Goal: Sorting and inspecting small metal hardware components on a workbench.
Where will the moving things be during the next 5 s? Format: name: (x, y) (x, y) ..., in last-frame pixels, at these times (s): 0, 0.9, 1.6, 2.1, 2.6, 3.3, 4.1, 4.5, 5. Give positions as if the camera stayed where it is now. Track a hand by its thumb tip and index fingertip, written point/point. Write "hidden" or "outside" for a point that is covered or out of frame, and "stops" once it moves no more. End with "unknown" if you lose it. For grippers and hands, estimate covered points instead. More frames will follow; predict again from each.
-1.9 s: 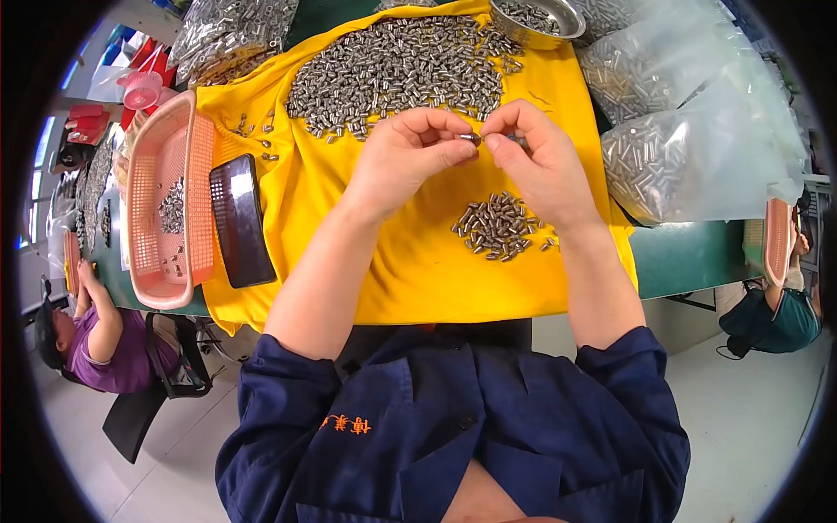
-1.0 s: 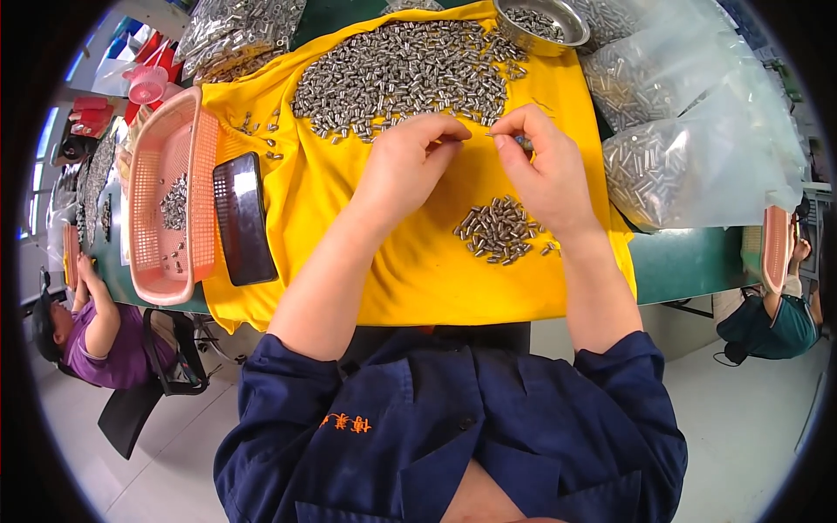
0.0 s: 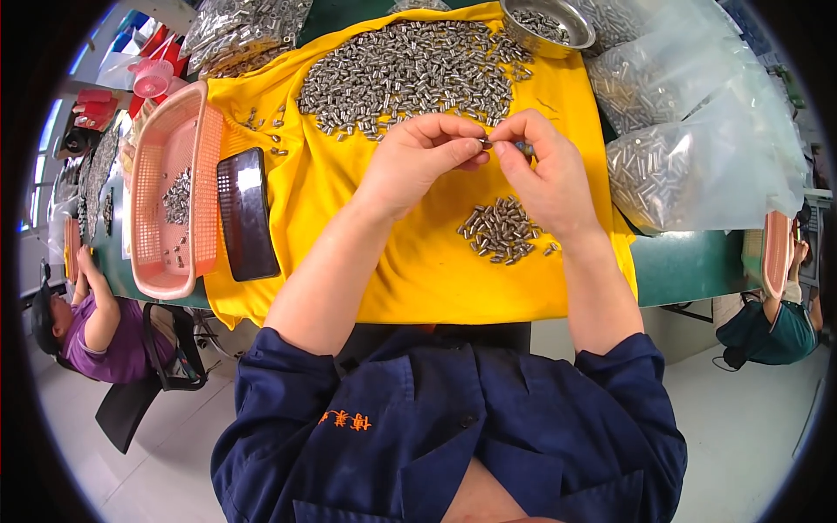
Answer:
thin metal pin tool: (510, 144) (512, 142) (533, 126) (522, 134) (513, 144) (521, 135) (509, 146) (549, 118) (533, 121)
left hand: (471, 141)/(479, 133) (477, 141)/(484, 132) (463, 134)/(468, 121) (476, 141)/(479, 132) (481, 146)/(481, 135) (467, 138)/(473, 126) (474, 140)/(477, 136) (490, 194)/(499, 178) (450, 121)/(453, 120)
right hand: (503, 146)/(502, 138) (501, 143)/(500, 137) (518, 126)/(515, 121) (510, 133)/(507, 129) (503, 145)/(502, 137) (505, 134)/(503, 131) (499, 148)/(499, 142) (541, 115)/(539, 110) (514, 115)/(512, 112)

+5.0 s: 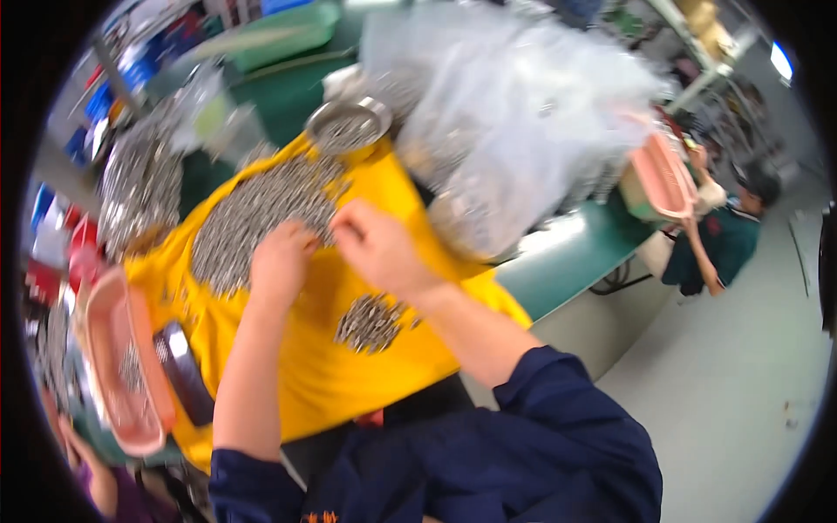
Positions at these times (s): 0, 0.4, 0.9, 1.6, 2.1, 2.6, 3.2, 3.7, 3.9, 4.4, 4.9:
thin metal pin tool: (359, 226) (351, 232) (342, 250) (338, 261) (343, 257) (345, 260) (340, 264) (342, 261) (346, 255) (343, 264) (340, 262)
left hand: (310, 248)/(313, 246) (311, 259)/(312, 252) (313, 268)/(313, 254) (324, 269)/(324, 258) (318, 269)/(318, 257) (322, 274)/(320, 260) (327, 272)/(327, 262) (321, 270)/(319, 260) (310, 270)/(309, 259) (322, 275)/(320, 264) (317, 269)/(318, 257)
right hand: (340, 229)/(339, 227) (342, 236)/(339, 230) (333, 253)/(332, 250) (333, 265)/(335, 261) (340, 258)/(340, 254) (334, 262)/(335, 255) (335, 268)/(336, 260) (336, 263)/(336, 257) (340, 256)/(340, 251) (337, 269)/(335, 264) (338, 260)/(338, 254)

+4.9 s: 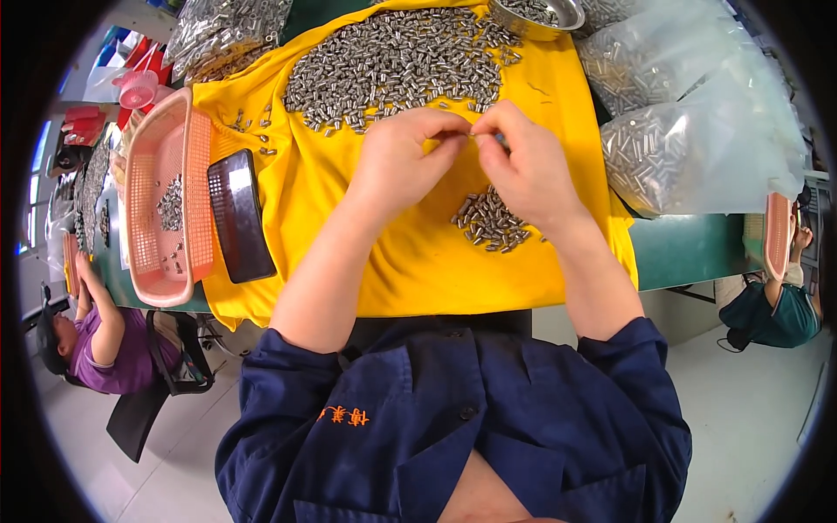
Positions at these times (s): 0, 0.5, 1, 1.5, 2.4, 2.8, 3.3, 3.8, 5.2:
thin metal pin tool: (492, 136) (498, 128) (502, 132) (499, 134) (533, 90) (531, 94) (518, 110) (500, 133) (500, 135)
left hand: (453, 133)/(458, 121) (443, 117)/(452, 107) (452, 130)/(460, 119) (460, 135)/(462, 125) (456, 103)/(464, 98) (473, 158)/(468, 147) (461, 139)/(465, 122) stops
right hand: (491, 133)/(492, 126) (491, 130)/(489, 123) (490, 133)/(489, 126) (490, 136)/(491, 132) (525, 92)/(519, 85) (523, 95)/(520, 90) (508, 109)/(505, 105) (487, 133)/(487, 131) (490, 135)/(491, 130)

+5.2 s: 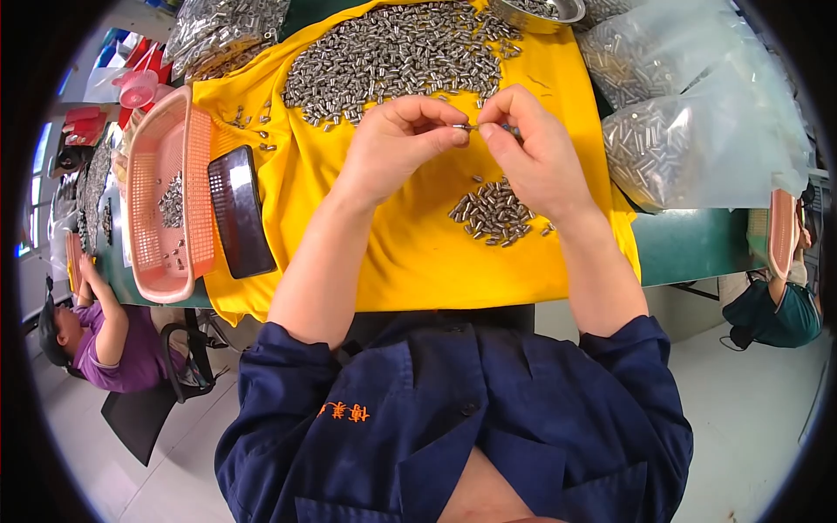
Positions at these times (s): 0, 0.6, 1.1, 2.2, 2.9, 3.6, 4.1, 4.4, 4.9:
thin metal pin tool: (497, 127) (485, 131) (495, 115) (561, 86) (602, 64) hidden hidden hidden hidden
handful of steel ferrules: (493, 212) (493, 212) (493, 212) (493, 212) (503, 208) (508, 211) (512, 222) (515, 195) (514, 217)
left hand: (456, 133)/(459, 119) (459, 135)/(463, 124) (440, 113)/(446, 102) (423, 90)/(424, 80) (497, 204)/(511, 170) (510, 224)/(521, 198) (520, 228)/(527, 203) (519, 202)/(522, 170) (526, 227)/(533, 204)
right hand: (487, 127)/(488, 122) (481, 134)/(482, 130) (487, 120)/(483, 112) (543, 89)/(544, 83) (597, 67)/(590, 55) (541, 188)/(533, 169) (602, 222)/(617, 209) (590, 202)/(597, 194) (601, 222)/(609, 215)

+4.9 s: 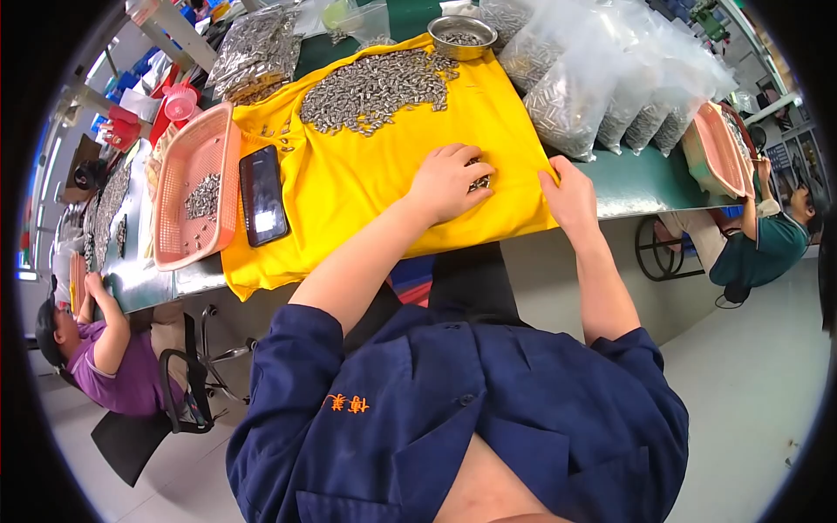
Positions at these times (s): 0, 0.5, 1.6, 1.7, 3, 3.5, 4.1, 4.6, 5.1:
handful of steel ferrules: (473, 177) (463, 182) (451, 187) (451, 186) (442, 169) (415, 135) (186, 193) hidden hidden
handful of steel ferrules: hidden hidden hidden hidden hidden hidden (428, 186) (428, 186) (444, 178)
left hand: (486, 188)/(488, 169) (476, 188)/(481, 174) (459, 191)/(462, 183) (460, 191)/(462, 183) (466, 167)/(451, 171) (428, 97)/(426, 116) (185, 159)/(192, 169) (319, 131)/(323, 114) (475, 185)/(473, 180)
right hand: (543, 171)/(549, 168) (545, 179)/(549, 176) (540, 182)/(547, 178) (540, 181)/(547, 177) (548, 184)/(554, 179) stops

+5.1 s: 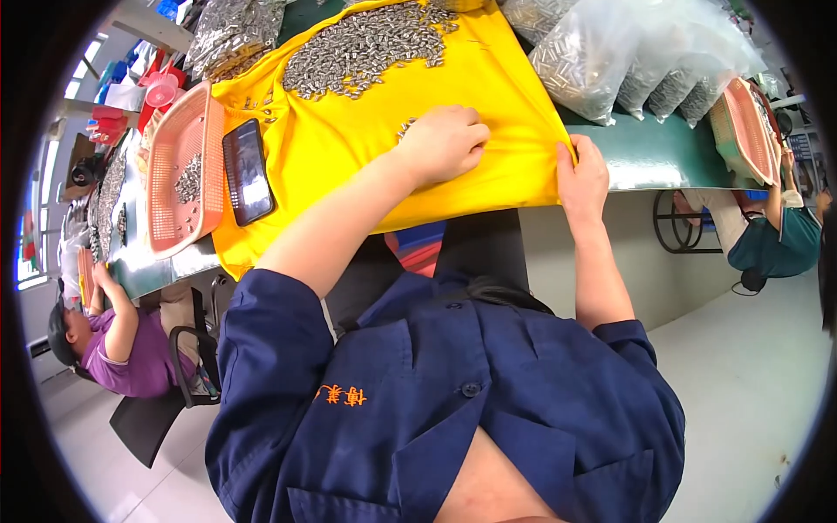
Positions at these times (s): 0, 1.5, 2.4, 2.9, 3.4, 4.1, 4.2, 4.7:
handful of steel ferrules: (442, 141) (430, 169) (394, 116) (166, 167) hidden hidden hidden hidden
left hand: (476, 149)/(474, 144) (442, 182)/(442, 167) (406, 74)/(401, 92) (156, 138)/(164, 146) (160, 159)/(157, 149) (438, 214)/(455, 217) (439, 212)/(457, 215) (428, 197)/(460, 201)
right hand: (563, 145)/(568, 143) (562, 147)/(567, 144) (561, 147)/(566, 142) (567, 147)/(573, 144) (578, 128)/(576, 114) (455, 150)/(444, 144) (446, 156)/(434, 152) (438, 182)/(423, 183)

